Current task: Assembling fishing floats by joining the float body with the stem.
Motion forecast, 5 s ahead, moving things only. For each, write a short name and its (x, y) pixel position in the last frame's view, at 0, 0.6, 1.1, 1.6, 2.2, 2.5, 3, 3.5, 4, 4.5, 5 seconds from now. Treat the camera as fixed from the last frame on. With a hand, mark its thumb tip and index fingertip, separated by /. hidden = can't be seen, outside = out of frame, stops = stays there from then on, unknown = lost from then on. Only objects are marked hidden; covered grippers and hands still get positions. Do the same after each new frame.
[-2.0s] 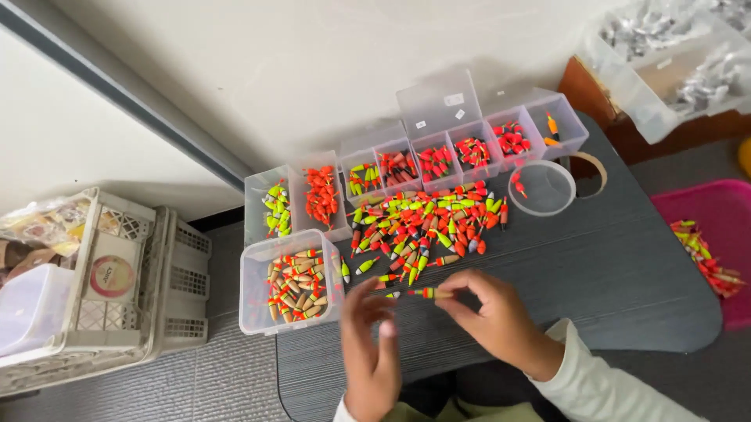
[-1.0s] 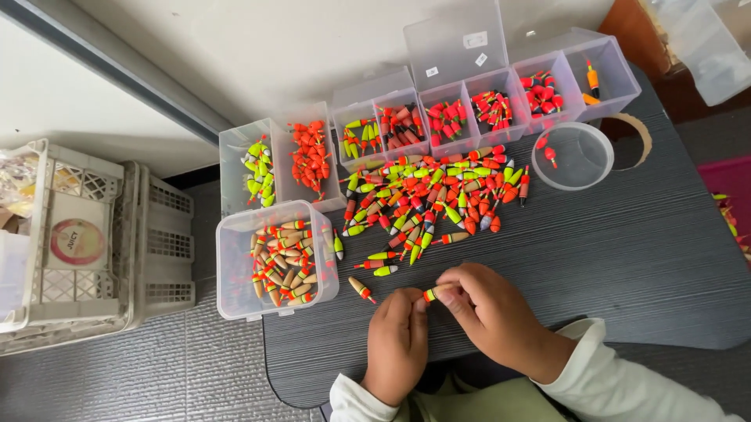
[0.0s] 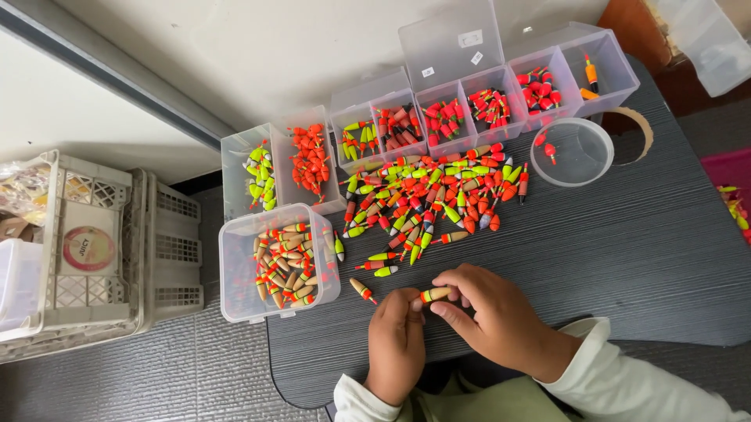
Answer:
tan wooden float with orange tip: (435, 294) (435, 300) (436, 302) (436, 305) (425, 310) hidden hidden hidden hidden hidden hidden
tan wooden float with orange tip: (361, 290) (361, 290) (361, 290) (361, 290) (361, 290) (361, 290) (348, 292) (426, 313) (428, 313) (433, 312) (434, 315)
left hand: (417, 302)/(423, 306) (416, 301)/(422, 309) (418, 302)/(423, 312) (418, 303)/(424, 316) (397, 309)/(404, 315) (244, 310)/(230, 297) (346, 318)/(358, 294) (437, 315)/(425, 295) (434, 317)/(434, 303) stops
right hand: (438, 306)/(439, 293) (441, 303)/(448, 300) (438, 305)/(446, 302) (438, 307)/(447, 306) (441, 312)/(444, 311) (436, 317)/(431, 302) (433, 317)/(433, 306) (436, 313)/(447, 319) stops

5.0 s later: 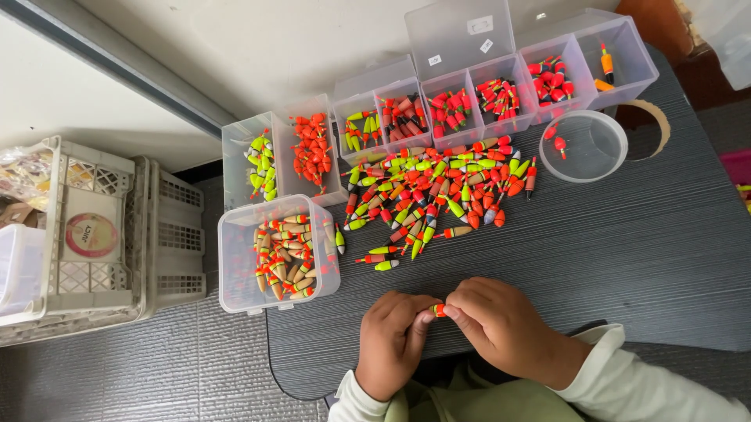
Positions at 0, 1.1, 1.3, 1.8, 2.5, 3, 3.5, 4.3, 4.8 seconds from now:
tan wooden float with orange tip: (435, 311) (437, 307) (435, 307) (400, 315) hidden hidden hidden hidden hidden
tan wooden float with orange tip: (458, 231) (458, 231) (456, 232) (452, 236) (446, 242) (435, 236) (431, 236) stops
left hand: (430, 312)/(438, 304) (432, 311)/(433, 304) (428, 311)/(433, 293) (389, 319)/(395, 312) (427, 250)/(421, 239) (417, 248)/(416, 245) stops
right hand: (450, 308)/(454, 316) (451, 304)/(453, 311) (450, 306)/(452, 311) (437, 299)/(448, 316) (447, 247)/(450, 236) (434, 244)/(440, 230) (434, 247)/(436, 230) (435, 238)/(434, 234) (434, 239)/(437, 234)

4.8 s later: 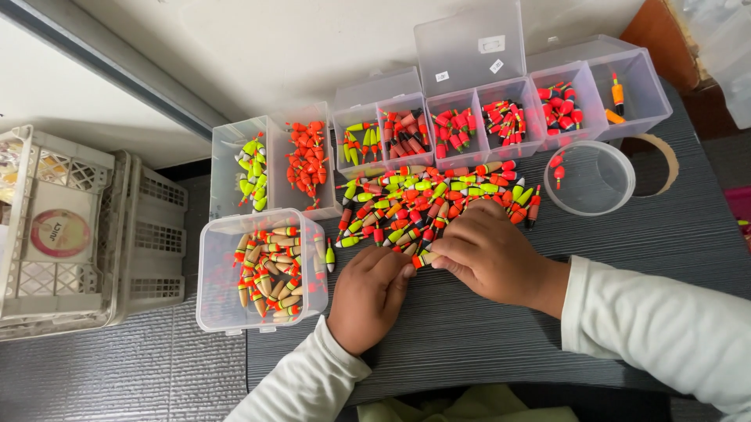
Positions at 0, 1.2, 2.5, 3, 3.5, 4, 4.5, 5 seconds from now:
neon yellow float with white end: hidden (423, 252) (429, 271) (423, 265) (426, 265) (429, 266) (433, 269) (438, 270)
left hand: (410, 268)/(410, 267) (412, 274)/(414, 270) (417, 279)/(414, 283) (411, 276)/(407, 283) (413, 277)/(410, 277) (412, 275)/(411, 270) (413, 278)/(416, 275) (416, 276)/(423, 276)
right hand: (434, 260)/(437, 254) (440, 267)/(454, 268) (433, 270)/(426, 261) (430, 273)/(429, 253) (432, 275)/(431, 251) (432, 274)/(445, 260) (436, 275)/(456, 267) (440, 270)/(469, 271)

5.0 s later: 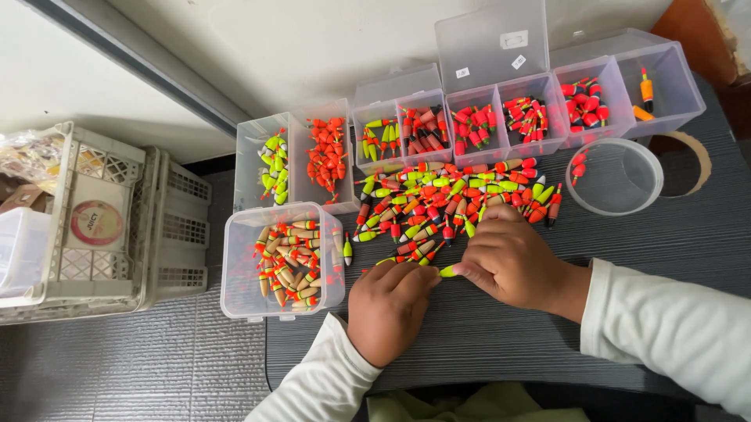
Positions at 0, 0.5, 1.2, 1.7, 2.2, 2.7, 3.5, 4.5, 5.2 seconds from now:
neon yellow float with orange tip: hidden (422, 266) (440, 255) (444, 257) (444, 261) (444, 262) (445, 262) (422, 265) hidden
left hand: (427, 276)/(434, 276) (243, 192)/(234, 187) (435, 256)/(430, 256) (440, 262)/(443, 253) (441, 267)/(440, 255) (444, 270)/(439, 258) (440, 269)/(437, 259) (430, 278)/(415, 246) (455, 309)/(454, 303)
right hand: (451, 271)/(481, 273) (439, 270)/(432, 245) (449, 254)/(456, 248) (454, 258)/(459, 255) (458, 263)/(463, 260) (459, 265)/(464, 263) (457, 264)/(462, 261) (438, 269)/(449, 269) (391, 203)/(399, 191)

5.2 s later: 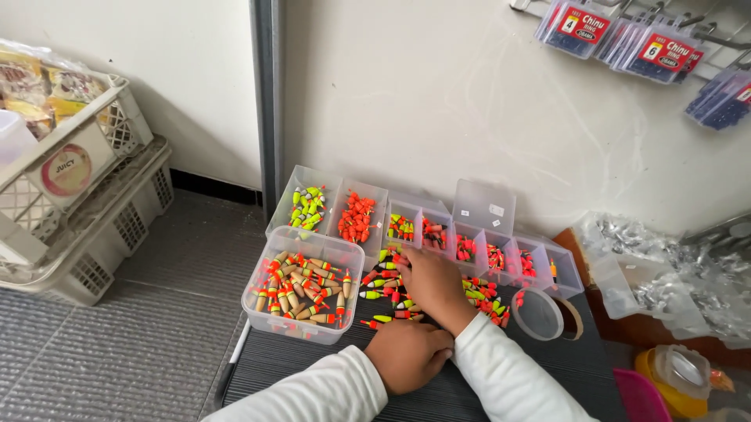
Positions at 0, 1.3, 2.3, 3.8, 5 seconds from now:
left hand: (446, 352)/(442, 350) (456, 319)/(440, 327) (457, 317)/(452, 315) (447, 315)/(448, 314) (432, 289)/(431, 295)

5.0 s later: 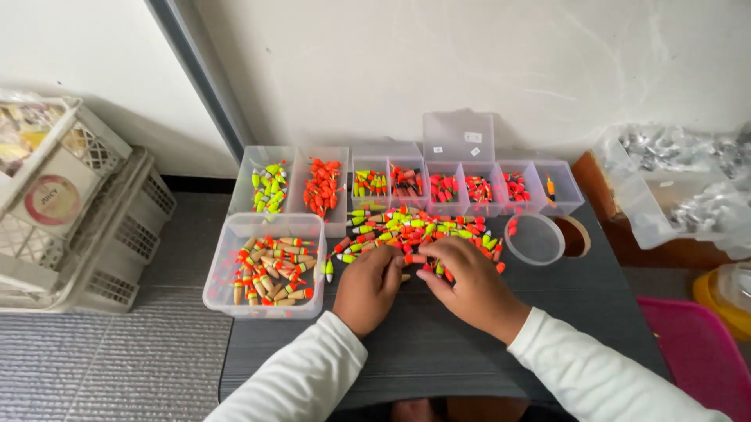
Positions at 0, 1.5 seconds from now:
right hand: (421, 276)/(423, 255) (431, 261)/(438, 277)

